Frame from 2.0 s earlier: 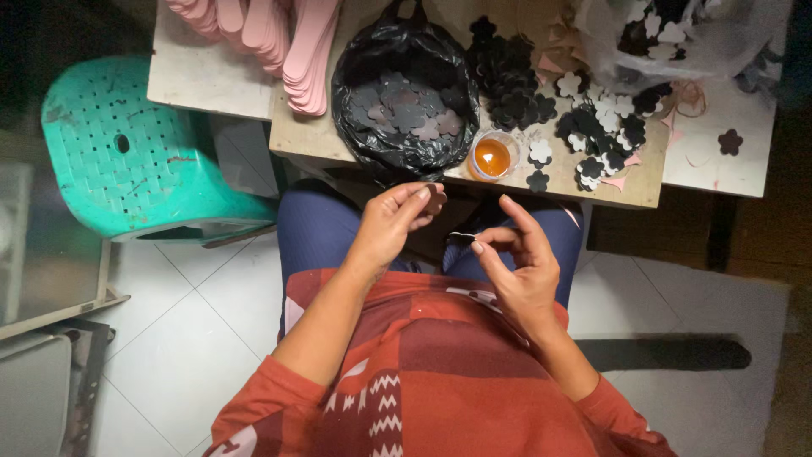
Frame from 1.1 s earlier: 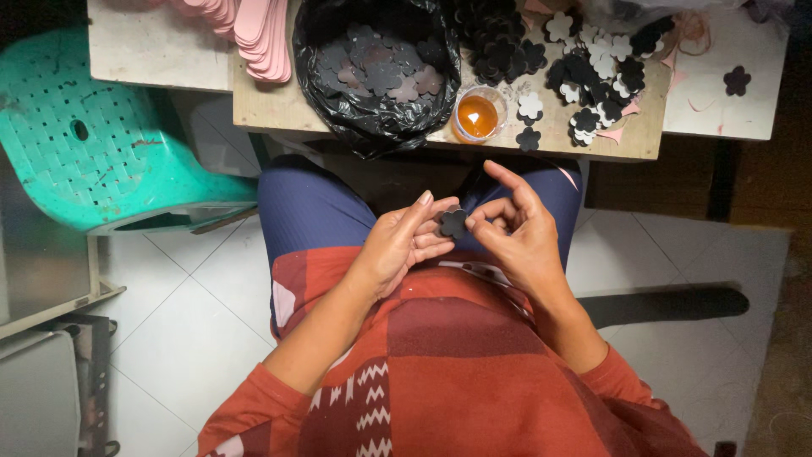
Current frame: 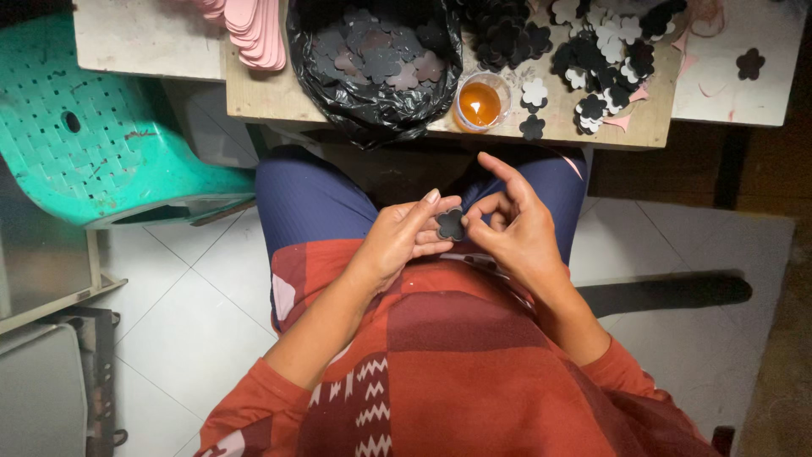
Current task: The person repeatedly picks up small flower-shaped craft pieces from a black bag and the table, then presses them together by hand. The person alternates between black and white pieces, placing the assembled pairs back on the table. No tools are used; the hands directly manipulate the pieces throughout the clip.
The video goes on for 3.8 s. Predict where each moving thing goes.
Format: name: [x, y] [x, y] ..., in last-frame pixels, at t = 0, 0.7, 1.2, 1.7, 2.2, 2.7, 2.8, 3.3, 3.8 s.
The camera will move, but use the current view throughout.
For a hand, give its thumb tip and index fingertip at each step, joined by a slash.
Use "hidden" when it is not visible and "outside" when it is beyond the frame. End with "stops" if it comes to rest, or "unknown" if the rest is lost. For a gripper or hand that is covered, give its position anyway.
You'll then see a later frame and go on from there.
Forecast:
small black-and-white flower cutout: [450, 225] [449, 221] [446, 210] [446, 206] [450, 207] [454, 205] [455, 204] [453, 204] [452, 212]
dark brown flower cutout: [448, 223] [448, 218] [446, 210] [446, 206] [450, 207] [454, 205] [455, 204] [453, 204] [452, 212]
left hand: [431, 192]/[457, 202] [452, 223]/[457, 193] [445, 213]/[446, 180] [445, 211]/[448, 186] [447, 212]/[446, 184] [415, 190]/[422, 175] [409, 188]/[409, 176] [452, 211]/[441, 175] [446, 215]/[436, 181]
right hand: [470, 222]/[485, 159] [466, 221]/[484, 158] [480, 207]/[530, 141] [457, 216]/[503, 145] [462, 213]/[497, 148] [470, 206]/[500, 153] [471, 206]/[501, 154] [466, 207]/[493, 154] [467, 208]/[493, 154]

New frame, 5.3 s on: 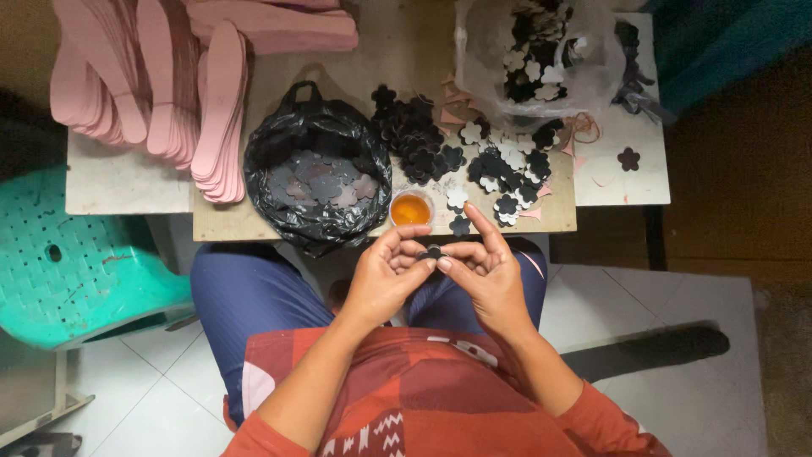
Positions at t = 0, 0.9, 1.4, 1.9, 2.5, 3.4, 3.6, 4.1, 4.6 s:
small black-and-white flower cutout: [434, 254] [402, 242] [399, 223] [408, 164] hidden hidden hidden hidden hidden
dark brown flower cutout: [434, 254] [402, 242] [399, 223] [408, 164] hidden hidden hidden hidden hidden
small black-and-white flower cutout: [457, 198] [457, 198] [457, 198] [457, 198] [470, 203] [431, 290] [427, 297] [428, 288] [540, 206]
left hand: [433, 262]/[429, 229] [398, 249]/[390, 219] [391, 223]/[382, 192] [408, 169]/[399, 143] [452, 208]/[452, 185] [416, 306]/[420, 300] [410, 310]/[414, 302] [414, 299]/[410, 290] [415, 292]/[418, 282]
right hand: [446, 265]/[470, 210] [412, 248]/[438, 199] [504, 197]/[556, 168] [450, 206]/[493, 161] [471, 209]/[505, 172] [446, 294]/[500, 228] [436, 305]/[494, 234] [437, 292]/[486, 232] [537, 212]/[577, 176]

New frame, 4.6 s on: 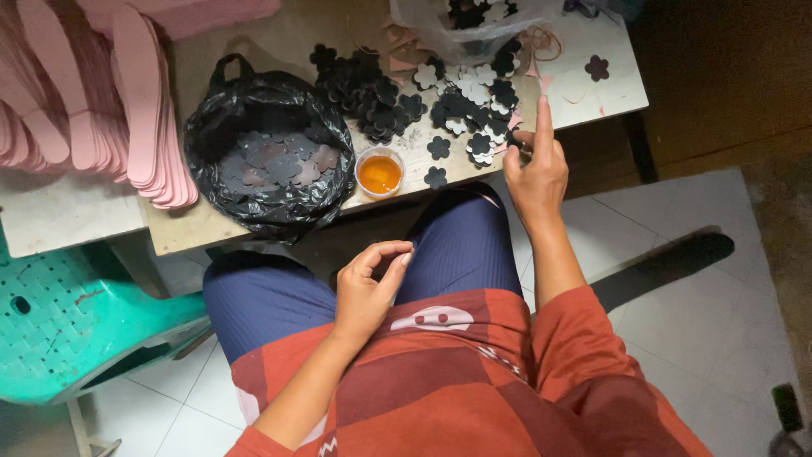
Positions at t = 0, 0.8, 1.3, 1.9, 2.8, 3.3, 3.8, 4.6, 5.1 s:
small black-and-white flower cutout: [478, 143] [438, 191] [365, 236] [366, 245] [367, 239] [373, 248] [376, 252] [379, 241] [374, 249]
left hand: [405, 257]/[406, 247] [396, 246]/[397, 234] [367, 240]/[370, 232] [366, 248]/[358, 226] [355, 242]/[350, 217] [363, 250]/[356, 220] [363, 250]/[357, 220] [320, 198]/[318, 191] [292, 179]/[286, 152]
right hand: [514, 149]/[547, 98] [444, 182]/[478, 122] [403, 192]/[407, 157] [382, 203]/[394, 174] [411, 254]/[400, 237] [393, 258]/[376, 246] [444, 270]/[427, 275] [405, 244]/[415, 197] [399, 250]/[405, 203]

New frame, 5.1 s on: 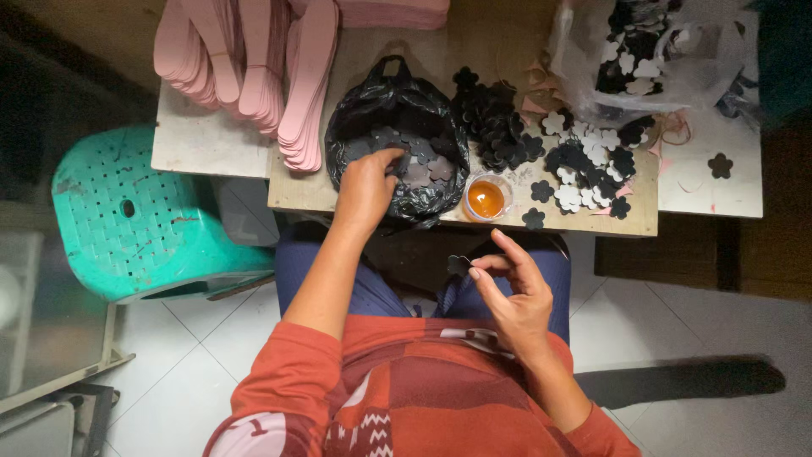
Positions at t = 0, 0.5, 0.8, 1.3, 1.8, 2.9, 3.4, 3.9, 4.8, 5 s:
small black-and-white flower cutout: [458, 265] [456, 267] [458, 275] [455, 283] [466, 275] [454, 276] stops
dark brown flower cutout: hidden [390, 172] [431, 253] [448, 277] stops
left hand: [394, 176]/[398, 151] [382, 165]/[383, 148] [422, 242]/[416, 219] [439, 272]/[438, 252] [448, 281]/[453, 249] [430, 265]/[445, 247] [429, 266]/[442, 248] [447, 278]/[445, 249] [445, 278]/[441, 248] [447, 276]/[438, 247]
right hand: [475, 273]/[497, 232] [472, 273]/[495, 232] [477, 281]/[496, 237] [475, 285]/[483, 247] [482, 278]/[491, 243] [474, 280]/[491, 244] [470, 281]/[486, 245] [467, 281]/[485, 246] [460, 283]/[474, 246] [457, 287]/[474, 246]

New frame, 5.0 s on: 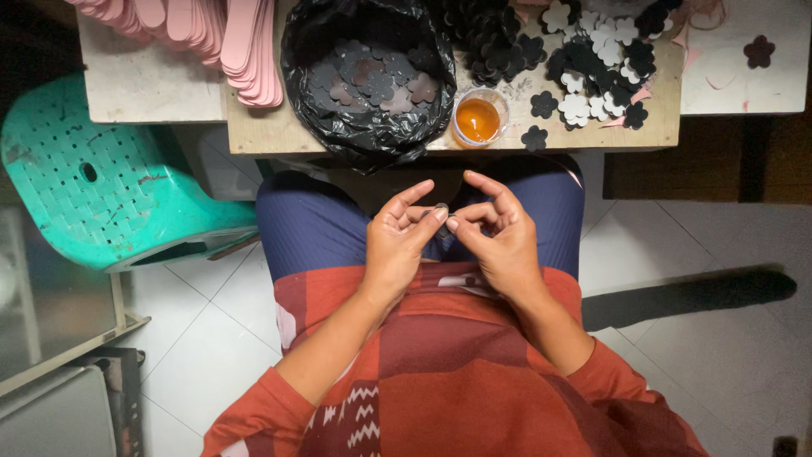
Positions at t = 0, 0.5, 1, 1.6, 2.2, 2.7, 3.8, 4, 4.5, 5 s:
small black-and-white flower cutout: [444, 217] [446, 208] [450, 216] [453, 213] [453, 209] [449, 211] [501, 22] stops
dark brown flower cutout: [443, 216] [446, 208] [450, 216] [453, 213] [453, 209] [449, 211] [501, 22] stops
left hand: [441, 214]/[430, 182] [440, 217]/[424, 179] [452, 228]/[436, 185] [443, 221]/[433, 184] [446, 219]/[435, 185] [447, 221]/[436, 189] [392, 168]/[397, 166] [376, 135]/[375, 124] [428, 190]/[430, 177] [432, 206]/[435, 193]
right hand: [452, 224]/[469, 177] [463, 215]/[480, 172] [462, 215]/[477, 171] [468, 209]/[479, 172] [466, 209]/[482, 171] [462, 212]/[480, 172] [523, 37]/outside [536, 98]/[550, 66] [551, 160]/[591, 115] [556, 125]/[621, 70]

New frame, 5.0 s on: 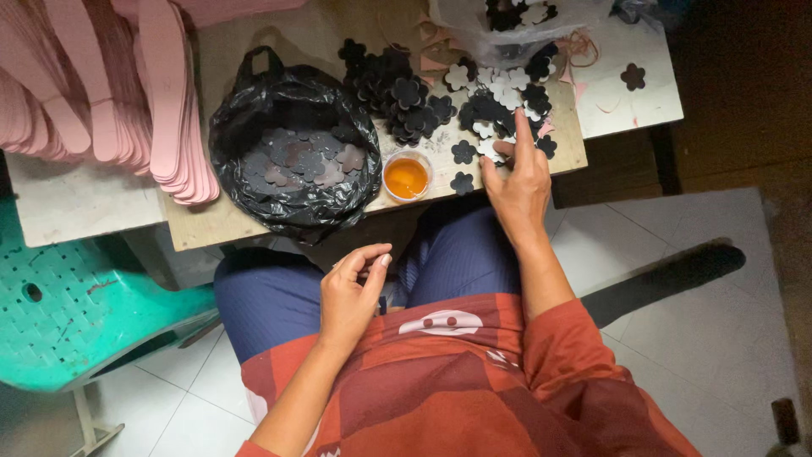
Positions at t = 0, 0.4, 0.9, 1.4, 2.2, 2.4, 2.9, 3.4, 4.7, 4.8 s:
small white flower cutout: [490, 150] [493, 151] [464, 188] [407, 248] [390, 257] [390, 262] [372, 255] [374, 248] [395, 255] [393, 255]
left hand: [385, 260]/[386, 247] [391, 262]/[392, 250] [400, 263]/[396, 244] [409, 259]/[408, 238] [392, 257]/[389, 249] [394, 259]/[395, 250] [375, 248]/[377, 241] [371, 249]/[370, 228] [382, 259]/[358, 222] [380, 258]/[358, 222]
right hand: [484, 164]/[524, 111] [485, 160]/[527, 109] [479, 188]/[508, 142] [422, 242]/[435, 190] [401, 209]/[413, 175] [399, 208]/[408, 172] [412, 214]/[428, 185] [418, 245]/[425, 225] [429, 255]/[416, 247] [442, 248]/[428, 235]

